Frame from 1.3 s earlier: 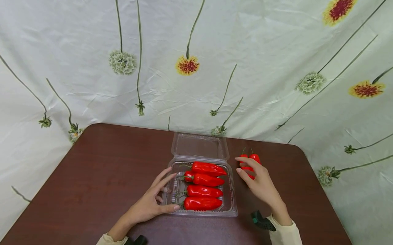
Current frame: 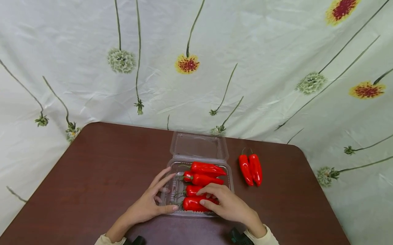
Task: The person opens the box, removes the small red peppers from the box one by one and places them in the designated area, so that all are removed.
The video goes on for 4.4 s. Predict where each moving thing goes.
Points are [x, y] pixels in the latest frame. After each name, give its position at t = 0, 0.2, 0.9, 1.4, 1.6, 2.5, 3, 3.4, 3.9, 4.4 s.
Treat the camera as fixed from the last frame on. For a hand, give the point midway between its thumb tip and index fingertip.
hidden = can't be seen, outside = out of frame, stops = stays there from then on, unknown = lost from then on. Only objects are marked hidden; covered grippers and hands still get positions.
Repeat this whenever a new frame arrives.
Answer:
small red pepper: [199, 203] [199, 203] [197, 203] [197, 203] [196, 203] [202, 191] [217, 177] [229, 172] [244, 164] [258, 159]
right hand: [191, 199] [189, 201] [187, 202] [186, 201] [186, 201] [194, 189] [209, 176] [218, 169] [232, 158] [249, 154]

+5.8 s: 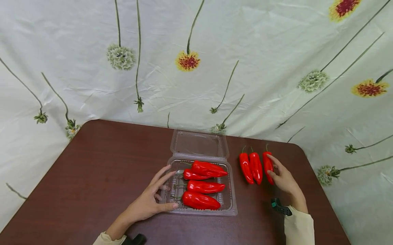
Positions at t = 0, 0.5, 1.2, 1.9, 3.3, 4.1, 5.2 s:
right hand: [259, 163] [256, 165] [257, 166] [260, 163] [241, 160] [209, 175] [188, 195]

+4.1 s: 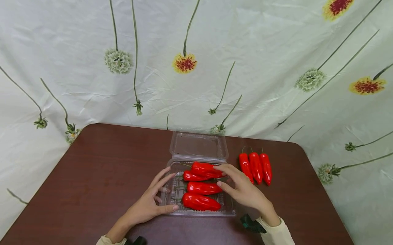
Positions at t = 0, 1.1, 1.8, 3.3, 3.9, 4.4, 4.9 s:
small red pepper: [201, 202] [199, 202] [199, 204] [209, 191] [221, 178] [244, 167] [265, 164]
right hand: [208, 176] [188, 197] [186, 198] [196, 187] [207, 178] [230, 163] [254, 156]

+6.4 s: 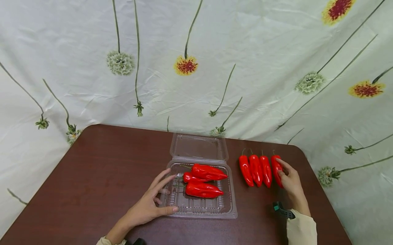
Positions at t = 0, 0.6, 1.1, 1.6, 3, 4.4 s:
right hand: [269, 164] [268, 165] [268, 165] [269, 165] [239, 159] [198, 184]

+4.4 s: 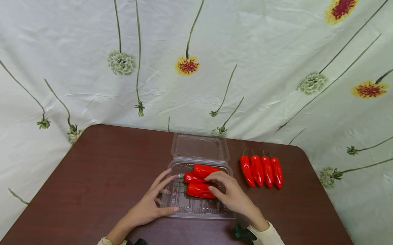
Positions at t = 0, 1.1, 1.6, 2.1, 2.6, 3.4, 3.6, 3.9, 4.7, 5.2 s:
small red pepper: [203, 191] [202, 192] [201, 194] [202, 194] [201, 194] [203, 187] [207, 184] [212, 181] [234, 175] [250, 185]
right hand: [199, 185] [194, 192] [194, 192] [191, 192] [191, 191] [194, 181] [197, 178] [200, 174] [222, 168] [239, 177]

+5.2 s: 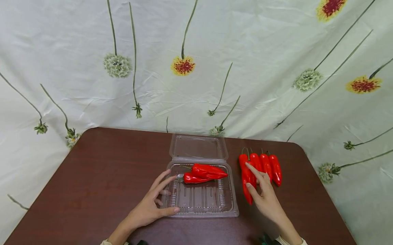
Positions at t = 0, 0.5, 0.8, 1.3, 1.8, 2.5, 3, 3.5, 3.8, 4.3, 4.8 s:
small red pepper: [249, 183] [266, 201] [273, 209] [275, 211] [277, 211] [277, 211] [280, 208] [279, 208] [279, 208] [276, 202] hidden
right hand: [237, 175] [253, 191] [260, 197] [262, 200] [264, 199] [264, 197] [265, 195] [264, 196] [263, 196] [255, 190] [237, 182]

